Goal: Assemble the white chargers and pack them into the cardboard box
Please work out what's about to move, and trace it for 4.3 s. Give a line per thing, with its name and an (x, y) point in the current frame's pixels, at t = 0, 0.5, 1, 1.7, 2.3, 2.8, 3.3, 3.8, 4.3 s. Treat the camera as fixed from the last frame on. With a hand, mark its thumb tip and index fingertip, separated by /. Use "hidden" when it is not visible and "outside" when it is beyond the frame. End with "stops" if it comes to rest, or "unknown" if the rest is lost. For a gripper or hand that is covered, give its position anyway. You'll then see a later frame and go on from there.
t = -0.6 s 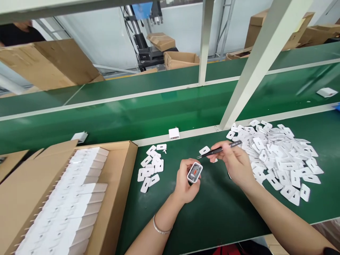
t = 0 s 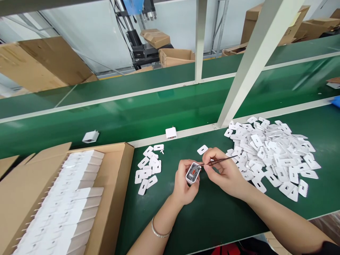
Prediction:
white charger body: (193, 173) (193, 172) (193, 171) (193, 171) (194, 170) (182, 160) (179, 158) (175, 157) (182, 157)
black tweezers: (218, 161) (218, 163) (218, 164) (217, 161) (216, 160) (208, 153) (200, 161) (193, 169) (193, 169)
white charger body: (171, 132) (171, 132) (171, 132) (171, 132) (171, 132) (171, 132) (171, 132) (174, 134) (190, 144)
left hand: (199, 176)/(196, 166) (199, 175)/(196, 165) (199, 175)/(195, 164) (197, 176)/(195, 165) (195, 175)/(195, 165) (186, 162)/(183, 154) (181, 156)/(180, 151) (179, 159)/(173, 152) (186, 161)/(184, 154)
right hand: (204, 165)/(206, 166) (204, 166)/(205, 168) (205, 166)/(206, 168) (204, 164)/(206, 165) (205, 160)/(207, 164) (203, 151)/(200, 153) (193, 155)/(183, 148) (176, 139)/(172, 132) (206, 155)/(202, 148)

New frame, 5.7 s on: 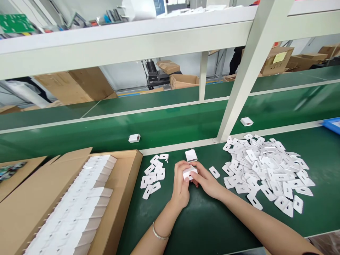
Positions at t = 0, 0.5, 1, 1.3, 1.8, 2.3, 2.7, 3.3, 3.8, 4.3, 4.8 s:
white charger body: (189, 174) (190, 174) (191, 174) (190, 172) (186, 168) (119, 161) (105, 180) (109, 185) stops
white charger body: (134, 138) (134, 138) (134, 138) (134, 138) (134, 138) (134, 138) (134, 138) (134, 138) (200, 120) (187, 169) (180, 172)
white slotted cover plate: (214, 172) (214, 172) (214, 172) (214, 172) (214, 172) (214, 172) (214, 172) hidden hidden hidden (207, 156)
left hand: (186, 175)/(191, 167) (187, 172)/(195, 168) (185, 170)/(194, 168) (180, 167)/(191, 161) (179, 160)/(185, 155) (128, 155)/(124, 156) (110, 178)/(109, 178) (208, 131)/(206, 122) (198, 126)/(199, 116) (194, 170)/(187, 160) (191, 171)/(178, 159)
right hand: (190, 170)/(187, 167) (192, 171)/(191, 169) (192, 171)/(192, 170) (192, 173)/(192, 167) (200, 162)/(201, 155) (202, 158)/(204, 157) (206, 162)/(208, 158) (207, 160)/(201, 158) (204, 163)/(201, 161) (202, 158)/(202, 161) (208, 160)/(206, 158)

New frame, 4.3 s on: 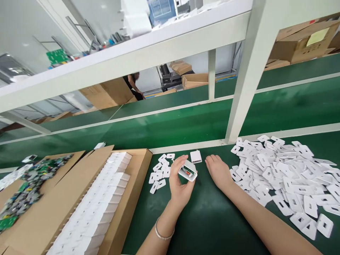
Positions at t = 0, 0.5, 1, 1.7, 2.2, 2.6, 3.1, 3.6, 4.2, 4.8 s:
white charger body: (188, 171) (179, 171) (189, 169) (192, 173) (197, 170) (197, 171) (194, 169) (196, 173) (198, 173) (194, 171)
white slotted cover plate: hidden (205, 158) (184, 160) (182, 167) (188, 168) (187, 172) (192, 176) (196, 183) (196, 182) (186, 187)
left hand: (193, 172)/(184, 162) (190, 173)/(176, 161) (191, 172)/(189, 160) (189, 173)/(192, 167) (192, 170)/(198, 163) (193, 170)/(199, 165) (189, 169)/(194, 164) (190, 172)/(198, 168) (189, 172)/(200, 169) (195, 169)/(194, 158)
right hand: (207, 160)/(207, 164) (214, 163)/(212, 160) (199, 169)/(197, 161) (196, 167)/(191, 170) (194, 170)/(196, 168) (210, 147)/(209, 148) (197, 162)/(193, 165) (199, 171)/(198, 171) (195, 176)/(199, 170) (195, 177)/(194, 167)

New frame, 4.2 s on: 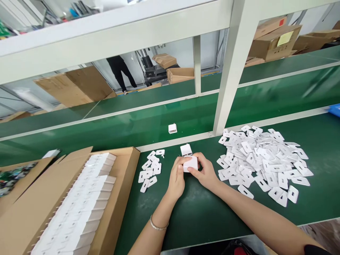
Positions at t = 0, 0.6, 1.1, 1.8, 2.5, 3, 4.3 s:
black tweezers: (186, 168) (186, 168) (186, 168) (186, 168) (186, 168) hidden (203, 173)
white charger body: (186, 149) (186, 149) (186, 149) (186, 149) (185, 148) (177, 163) (179, 168)
white charger body: (190, 164) (185, 163) (150, 154) (108, 171) (111, 172) stops
left hand: (181, 164)/(192, 160) (187, 161)/(185, 150) (158, 152)/(146, 148) (114, 169)/(109, 166) (185, 149)/(188, 145) (168, 155)/(178, 158) (171, 163)/(180, 163)
right hand: (187, 167)/(191, 161) (187, 168)/(186, 159) (203, 166)/(208, 163) (209, 160)/(204, 159) (197, 160)/(194, 155) (185, 173)/(183, 166) (193, 171)/(189, 170)

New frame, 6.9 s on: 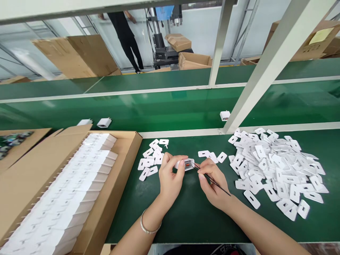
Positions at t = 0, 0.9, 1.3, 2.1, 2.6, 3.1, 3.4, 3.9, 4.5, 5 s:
black tweezers: (214, 181) (211, 179) (211, 178) (210, 177) (207, 168) (191, 163) stops
white charger body: (186, 164) (186, 165) (185, 164) (185, 164) (184, 159) (180, 156) (186, 161) (177, 156) (171, 153) (175, 162)
white charger body: (104, 123) (104, 123) (104, 123) (104, 123) (104, 123) (104, 123) (104, 123) (104, 123) (200, 112) (204, 137)
white charger body: (84, 123) (84, 123) (84, 123) (84, 123) (84, 123) (84, 123) (84, 123) (84, 123) (193, 114) (201, 141)
white slotted cover plate: (204, 154) (204, 154) (204, 154) (204, 154) (204, 154) (202, 153) (193, 159) (181, 154) (179, 150) (183, 157)
left hand: (182, 159)/(187, 158) (184, 159)/(188, 158) (183, 159)/(187, 158) (183, 159)/(187, 159) (177, 153)/(184, 153) (172, 149)/(181, 151) (179, 153)/(189, 155) (176, 151)/(182, 150) (176, 148)/(181, 146) (180, 153)/(188, 151)
right hand: (202, 174)/(199, 176) (199, 172)/(198, 176) (202, 173)/(200, 176) (202, 172)/(200, 175) (201, 162)/(196, 162) (205, 155)/(201, 151) (194, 161)/(190, 154) (196, 132)/(198, 121) (197, 119)/(196, 113) (197, 145)/(193, 141)

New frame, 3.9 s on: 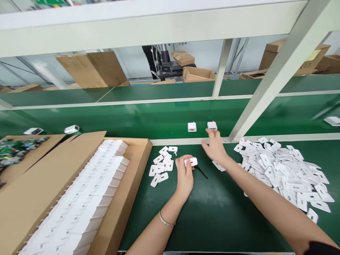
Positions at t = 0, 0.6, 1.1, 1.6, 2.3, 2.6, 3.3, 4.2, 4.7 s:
white charger body: (191, 163) (183, 160) (191, 169) (208, 175) (207, 170) (206, 173) (189, 159) (128, 152) (137, 155)
white charger body: (212, 125) (208, 123) (212, 146) stops
white charger body: (192, 127) (204, 125) (209, 149) stops
white slotted cover plate: (191, 161) (188, 158) (194, 165) (206, 176) (200, 174) (202, 177) (188, 157) hidden hidden
left hand: (187, 158)/(192, 157) (187, 155)/(190, 154) (192, 160)/(199, 159) (198, 171)/(207, 168) (188, 162)/(196, 156) (198, 172)/(196, 168) (181, 150)/(175, 143) (130, 152)/(127, 151) (196, 150)/(191, 140)
right hand: (204, 141)/(205, 131) (203, 129)/(202, 122) (208, 153)/(202, 149) (205, 170)/(201, 167) (202, 175)/(203, 160) (200, 177)/(200, 166) (212, 163)/(213, 159) (219, 163)/(217, 161) (225, 160)/(222, 157)

